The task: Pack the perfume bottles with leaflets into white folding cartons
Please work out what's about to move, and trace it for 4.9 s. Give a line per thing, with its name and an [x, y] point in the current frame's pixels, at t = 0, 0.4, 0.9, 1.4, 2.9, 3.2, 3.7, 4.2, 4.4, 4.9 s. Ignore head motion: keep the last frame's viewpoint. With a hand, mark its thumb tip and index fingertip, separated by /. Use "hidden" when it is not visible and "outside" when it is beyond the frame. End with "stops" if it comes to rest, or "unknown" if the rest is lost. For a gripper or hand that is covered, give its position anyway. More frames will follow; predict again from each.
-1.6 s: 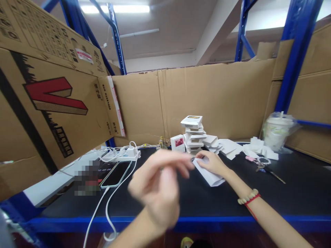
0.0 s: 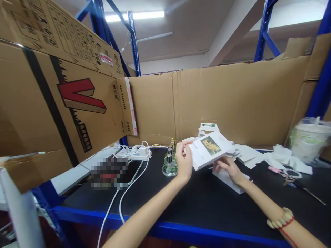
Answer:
white carton with yellow flower picture: [208, 149] [206, 152] [190, 153] [194, 151] [196, 150] [204, 154] [200, 150] [196, 158] [196, 158] [190, 154]
white folded paper insert: [230, 180] [230, 180] [230, 180] [230, 180] [230, 180] [230, 180] [230, 180] [226, 176] [225, 173] [222, 158]
left hand: [187, 145]/[192, 145] [200, 157]/[193, 152] [183, 149]/[189, 151] [190, 150]/[199, 161] [198, 154]/[201, 169] [194, 154]/[198, 158] [200, 158]/[193, 154] [193, 159]/[185, 152] [191, 157]/[185, 148] [197, 158]/[195, 160]
right hand: [216, 160]/[211, 162] [204, 165]/[205, 156] [202, 172]/[199, 150] [203, 164]/[200, 148] [203, 165]/[202, 149] [215, 153]/[210, 159] [216, 156]/[211, 158] [215, 167]/[216, 163] [217, 175]/[214, 164] [217, 161]/[214, 155]

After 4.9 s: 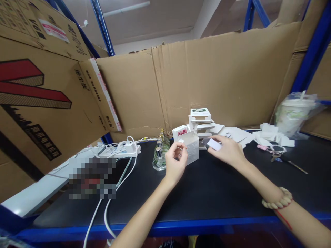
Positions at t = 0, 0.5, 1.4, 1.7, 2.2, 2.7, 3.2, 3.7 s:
white folded paper insert: [216, 146] [208, 150] [203, 158] [204, 158] [200, 152] [202, 161] [200, 164] [202, 166]
left hand: [189, 148]/[186, 151] [201, 156]/[193, 144] [199, 160]/[194, 151] [201, 165]/[195, 154] [201, 159]/[195, 148] [199, 160]/[196, 141] [197, 154]/[200, 152] [189, 149]/[188, 151]
right hand: [210, 148]/[207, 141] [211, 141]/[210, 133] [201, 146]/[200, 141] [201, 144]/[200, 139] [200, 149]/[205, 129] [195, 165]/[195, 136] [193, 170]/[189, 142] [198, 166]/[189, 145]

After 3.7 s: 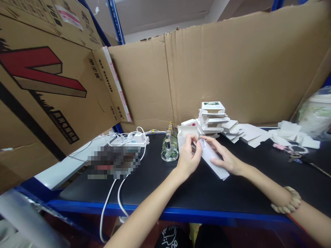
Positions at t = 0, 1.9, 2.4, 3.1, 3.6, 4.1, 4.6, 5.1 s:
white carton with yellow flower picture: [187, 137] [188, 134] [190, 133] [192, 136] [194, 152] [196, 149] [193, 152] [199, 145]
white folded paper insert: [214, 159] hidden [219, 131] [224, 128] [222, 130] [217, 127] [220, 128] [217, 129]
left hand: [200, 142]/[198, 144] [201, 147]/[203, 141] [204, 150]/[207, 143] [199, 149]/[205, 146] [199, 147]/[202, 143] [199, 146]/[202, 143] [202, 146]/[206, 143] [209, 152]/[211, 151]

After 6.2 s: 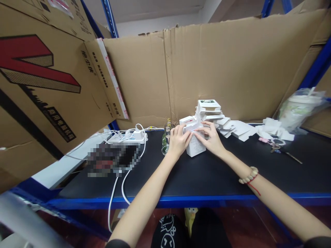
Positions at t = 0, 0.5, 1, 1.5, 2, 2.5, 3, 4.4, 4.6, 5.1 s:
white carton with yellow flower picture: [195, 144] [193, 144] [212, 142] [203, 145] [193, 137] stops
left hand: [192, 134]/[190, 133] [187, 131]/[186, 128] [168, 127]/[169, 138] [155, 124]/[164, 134] [161, 130]/[165, 132] [164, 133]/[166, 133] [162, 132]/[163, 132] [166, 132]/[168, 131] [166, 132]/[168, 131] [165, 132]/[166, 130]
right hand: [195, 135]/[194, 132] [191, 142]/[197, 122] [195, 131]/[184, 138] [203, 124]/[195, 134] [192, 135]/[198, 130] [191, 139]/[196, 133] stops

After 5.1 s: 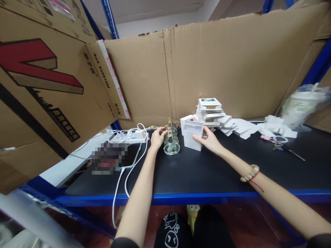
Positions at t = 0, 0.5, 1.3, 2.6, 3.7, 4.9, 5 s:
white carton with yellow flower picture: [193, 136] [193, 137] [193, 136] [193, 135] [192, 135] [189, 144] [189, 145]
glass perfume bottle with gold cap: hidden hidden hidden [156, 138] [157, 127] [186, 127] [187, 130]
left hand: [166, 131]/[167, 129] [163, 129]/[164, 126] [170, 126]/[163, 115] [176, 140]/[169, 126] [160, 125]/[157, 122] [189, 131]/[189, 124] [190, 132]/[189, 125]
right hand: [192, 136]/[195, 131] [192, 136]/[196, 131] [192, 136]/[195, 131] [192, 136]/[195, 130] [192, 135]/[195, 130] [189, 142]/[185, 132] [189, 142]/[185, 132]

